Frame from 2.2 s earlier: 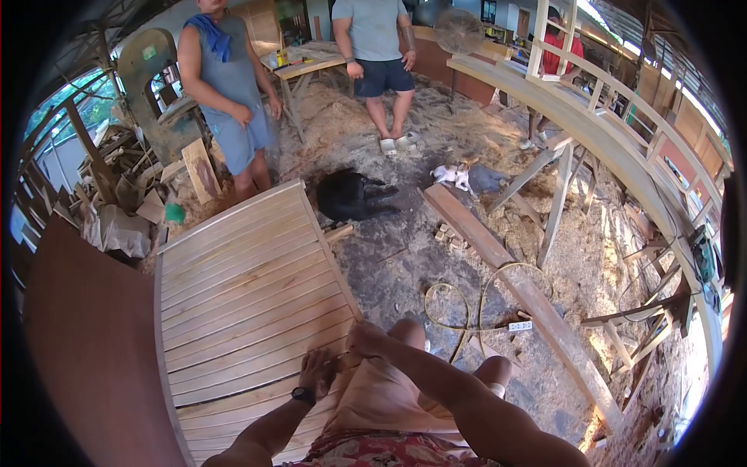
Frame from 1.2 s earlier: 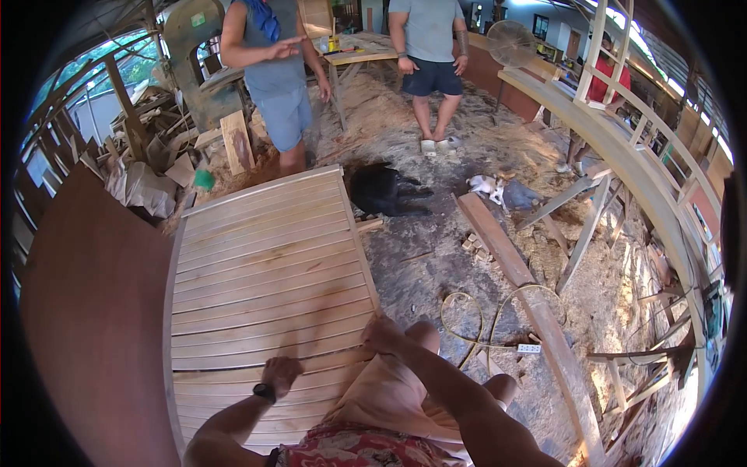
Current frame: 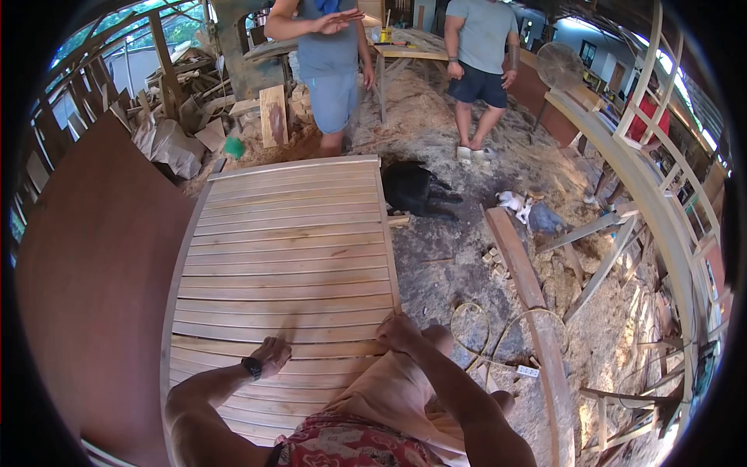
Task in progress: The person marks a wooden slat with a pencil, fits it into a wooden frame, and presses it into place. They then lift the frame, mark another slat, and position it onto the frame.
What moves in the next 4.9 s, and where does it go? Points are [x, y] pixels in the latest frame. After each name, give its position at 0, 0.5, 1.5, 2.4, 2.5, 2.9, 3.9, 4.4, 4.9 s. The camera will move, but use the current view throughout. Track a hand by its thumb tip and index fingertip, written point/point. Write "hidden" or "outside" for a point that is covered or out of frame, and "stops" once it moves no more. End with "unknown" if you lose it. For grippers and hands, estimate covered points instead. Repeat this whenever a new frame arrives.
short pencil: hidden hidden [380, 335] [371, 338] [371, 337] [407, 306] [377, 335] [470, 348] [465, 386]
long light wooden slat: [278, 349] [285, 352] [286, 368] [293, 355] [293, 353] [298, 356] [291, 352] [273, 356] [278, 349]
left hand: [286, 359]/[286, 352] [297, 355]/[300, 346] [336, 358]/[338, 347] [364, 355]/[368, 338] [366, 355]/[370, 337] [364, 352]/[369, 335] [361, 355]/[369, 334] [361, 353]/[366, 332] [374, 358]/[380, 338]
right hand: [379, 337]/[380, 337] [383, 331]/[387, 334] [378, 336]/[379, 337] [380, 337]/[379, 334] [380, 336]/[378, 332] [412, 319]/[406, 309] [380, 335]/[379, 333] [478, 354]/[475, 351] [468, 382]/[467, 383]

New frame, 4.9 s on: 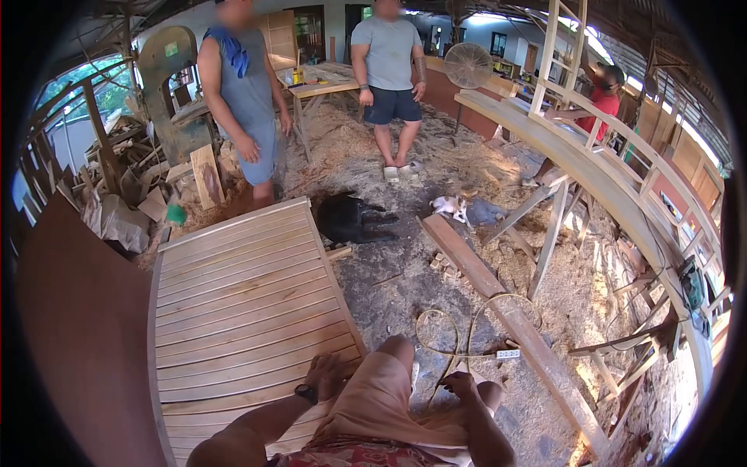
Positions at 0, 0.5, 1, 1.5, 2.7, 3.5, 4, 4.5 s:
left hand: [346, 381]/[345, 361] [335, 345]/[314, 328] [337, 345]/[315, 329] [336, 346]/[315, 329] [336, 349]/[312, 334] [337, 346]/[315, 330] [334, 340]/[311, 327] [339, 334]/[316, 325]
right hand: [444, 380]/[444, 381] [443, 380]/[442, 381] [446, 381]/[445, 383] [535, 432]/[533, 432] [471, 390]/[469, 392] [469, 406]/[467, 409] [495, 450]/[494, 453] outside

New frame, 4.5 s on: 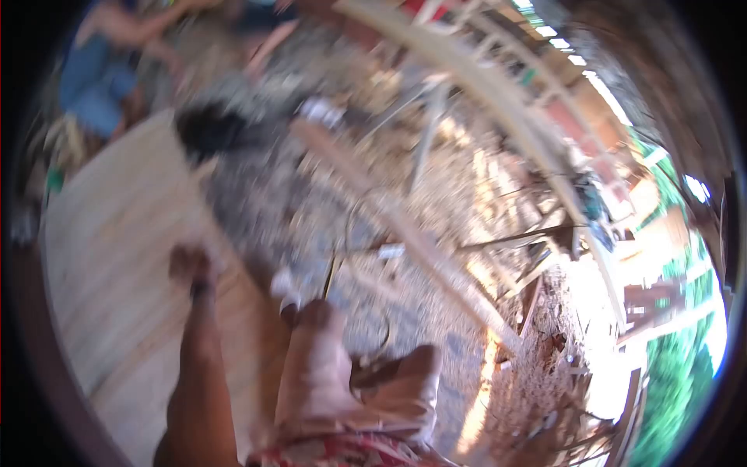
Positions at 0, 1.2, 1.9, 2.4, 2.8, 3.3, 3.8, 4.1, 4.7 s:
short pencil: hidden hidden [441, 334] [337, 311] [252, 283] [231, 283] stops
left hand: [207, 248]/[184, 244] [201, 253]/[177, 245] [201, 301]/[199, 294] [214, 308]/[207, 298] [220, 314]/[203, 297] [217, 312]/[209, 302] stops
right hand: [432, 405]/[431, 408] [413, 431]/[411, 434] [447, 337]/[444, 335] [328, 301]/[322, 294] [252, 282]/[249, 279] [234, 280]/[230, 280] [231, 281]/[227, 281] [232, 279]/[227, 280] [234, 287]/[229, 283]

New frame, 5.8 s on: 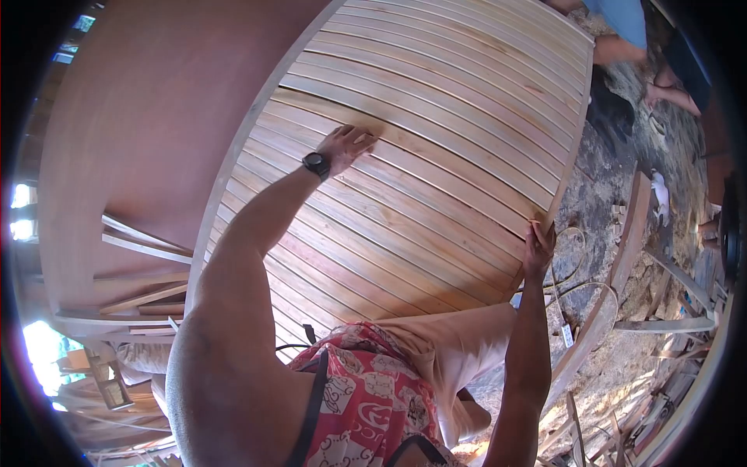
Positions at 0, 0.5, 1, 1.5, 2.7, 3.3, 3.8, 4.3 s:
short pencil: [533, 222] [534, 223] [534, 227] [532, 222] [534, 224] [534, 223] [576, 238] [534, 248]
long light wooden slat: [403, 142] [403, 140] [412, 147] [417, 148] [444, 153] [431, 151] [429, 163] [429, 168]
left hand: [365, 153]/[377, 140] [332, 142]/[358, 131] [331, 148]/[357, 131] [328, 142]/[357, 130] [508, 226]/[516, 217] [509, 228]/[515, 219] [508, 228]/[514, 217] [509, 239]/[514, 220]
right hand: [529, 230]/[532, 222] [529, 231]/[533, 222] [528, 234]/[531, 227] [528, 229]/[533, 221] [527, 229]/[533, 222] [530, 224]/[533, 221] [571, 243]/[576, 238] [536, 249]/[539, 244]

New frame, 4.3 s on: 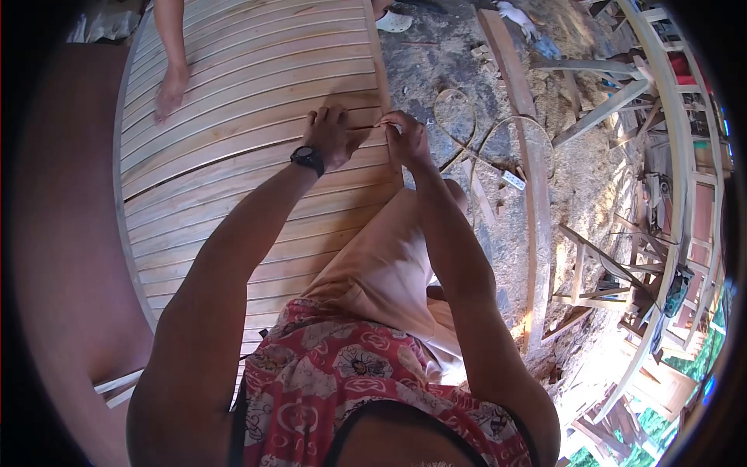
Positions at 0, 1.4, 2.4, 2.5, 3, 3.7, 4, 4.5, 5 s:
short pencil: [383, 125] [380, 122] [382, 123] [383, 123] [429, 144] [493, 280] hidden hidden hidden
long light wooden slat: [245, 138] [247, 139] [246, 143] [245, 142] [242, 139] [250, 97] stops
left hand: [356, 136]/[348, 118] [352, 144]/[343, 127] [354, 143]/[354, 121] [354, 143]/[354, 123] [356, 143]/[358, 124] [367, 106]/[353, 82] [363, 109]/[354, 85] [361, 104]/[350, 81] [359, 103]/[350, 81]
right hand: [385, 125]/[384, 118] [388, 125]/[380, 114] [380, 138]/[379, 123] [382, 138]/[381, 123] [420, 144]/[426, 132] [487, 276]/[497, 265] [456, 347]/[467, 348] [442, 330]/[464, 329] [437, 342]/[463, 335]

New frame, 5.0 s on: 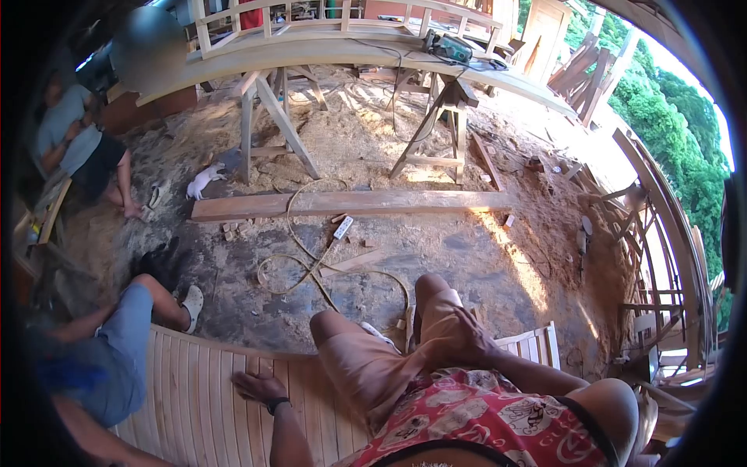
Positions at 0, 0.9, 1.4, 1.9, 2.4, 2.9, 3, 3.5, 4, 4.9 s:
left hand: [253, 372]/[236, 373] [255, 374]/[238, 373] [258, 377]/[240, 380] [227, 396]/[215, 414] [240, 375]/[229, 393] [192, 270]/[184, 290] [175, 257]/[169, 273] [175, 261]/[184, 271] [146, 245]/[148, 251] [136, 192]/[145, 187]
right hand: [447, 348]/[444, 324] [464, 292]/[465, 298] [463, 224]/[460, 226] [398, 183]/[402, 190] [386, 182]/[389, 185] [260, 150]/[263, 152] [216, 147]/[220, 147] [115, 185]/[118, 187] [63, 189]/[64, 191] [55, 221]/[55, 221]

